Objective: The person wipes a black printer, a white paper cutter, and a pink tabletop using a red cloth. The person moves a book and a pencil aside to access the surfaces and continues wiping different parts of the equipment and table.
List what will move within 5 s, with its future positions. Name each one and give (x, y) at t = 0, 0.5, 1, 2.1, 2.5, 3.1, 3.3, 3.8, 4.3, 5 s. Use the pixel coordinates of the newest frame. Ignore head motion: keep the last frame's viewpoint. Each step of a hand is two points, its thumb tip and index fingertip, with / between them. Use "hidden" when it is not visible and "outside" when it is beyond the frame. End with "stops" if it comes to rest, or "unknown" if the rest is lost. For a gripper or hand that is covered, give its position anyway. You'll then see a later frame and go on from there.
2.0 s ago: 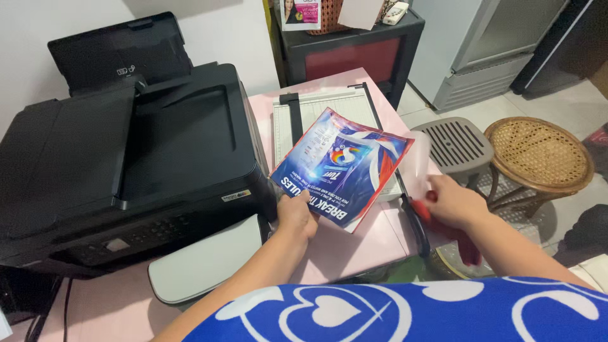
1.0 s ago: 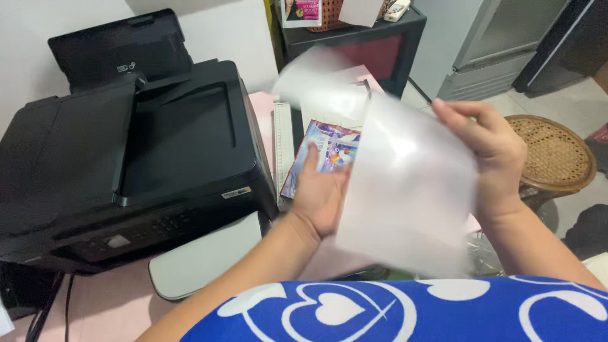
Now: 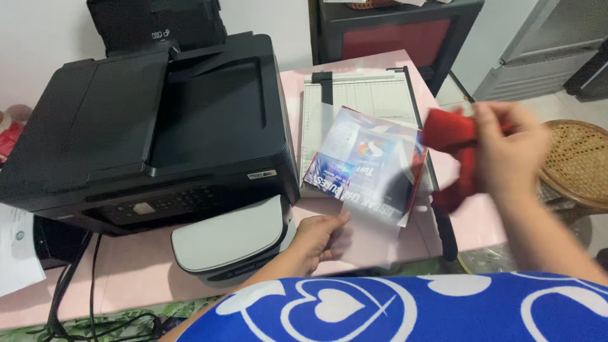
red cloth: (454, 152) (378, 143) (369, 148) (401, 101) (505, 170) (489, 181) (484, 182) (462, 169) (460, 156) (377, 164)
blue and red magazine: (366, 164) (366, 164) (366, 164) (373, 161) (377, 161) (388, 151) (384, 93) (184, 100) (194, 104) (185, 105)
translucent plastic sheet: (369, 176) (359, 175) (350, 178) (372, 173) (374, 173) (369, 150) (330, 88) (178, 117) (185, 135) (170, 129)
left hand: (345, 218)/(344, 227) (353, 206)/(351, 212) (354, 205)/(354, 203) (355, 194)/(359, 197) (360, 191)/(367, 194) (354, 183)/(355, 178) (332, 156)/(336, 144) (168, 129)/(170, 130) (170, 140)/(153, 141) (335, 221)/(328, 194)
right hand: (478, 109)/(478, 111) (372, 176)/(364, 155) (369, 188)/(358, 164) (391, 126)/(387, 109) (513, 154)/(516, 143) (505, 156)/(500, 152) (503, 155)/(497, 151) (481, 142)/(475, 139) (476, 127)/(471, 124) (374, 164)/(370, 139)

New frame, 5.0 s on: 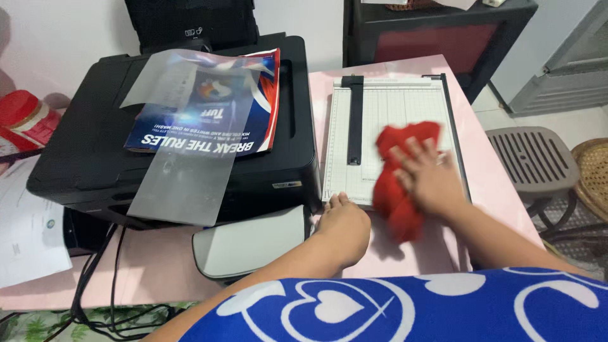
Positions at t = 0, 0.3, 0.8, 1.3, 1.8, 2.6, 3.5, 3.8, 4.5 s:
red cloth: (401, 176) (420, 156) (435, 177) (442, 204) (525, 243) (473, 177) hidden hidden (488, 151)
white paper cutter: (394, 141) (394, 141) (394, 141) (394, 141) (394, 141) (436, 101) (430, 92) (434, 89) (429, 95)
left hand: (351, 232)/(346, 203) (354, 234)/(351, 203) (348, 238)/(343, 212) (352, 235)/(347, 211) (375, 200)/(380, 211) (408, 92)/(427, 99) (402, 90)/(424, 107) (405, 83)/(427, 98) (402, 97)/(421, 105)
right hand: (397, 176)/(396, 149) (404, 149)/(424, 122) (441, 174)/(442, 147) (463, 206)/(442, 185) (553, 234)/(574, 213) (442, 202)/(457, 182) (374, 209)/(369, 186) (427, 153)/(431, 135) (477, 170)/(485, 148)

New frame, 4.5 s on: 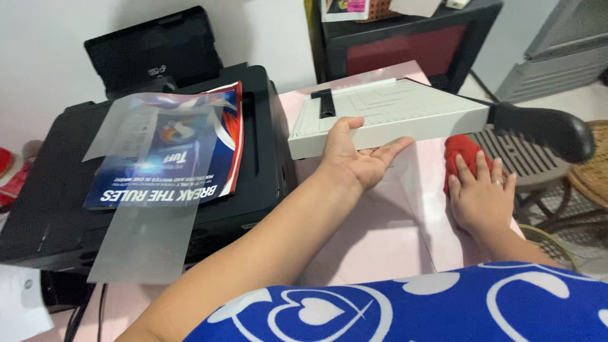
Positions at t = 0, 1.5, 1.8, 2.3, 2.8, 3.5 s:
red cloth: (462, 160) (368, 223) (400, 191) (374, 203) (369, 196) (431, 217)
white paper cutter: (389, 114) (382, 104) (385, 108) (381, 93) (389, 107) (380, 140)
left hand: (360, 119)/(384, 123) (346, 87)/(377, 96) (349, 101)/(378, 115) (334, 74)/(367, 87) (341, 92)/(378, 100) (355, 160)/(382, 166)
right hand: (452, 180)/(459, 156) (356, 267)/(355, 231) (347, 179)/(345, 158) (357, 233)/(356, 212) (345, 226)/(336, 200) (407, 237)/(404, 211)

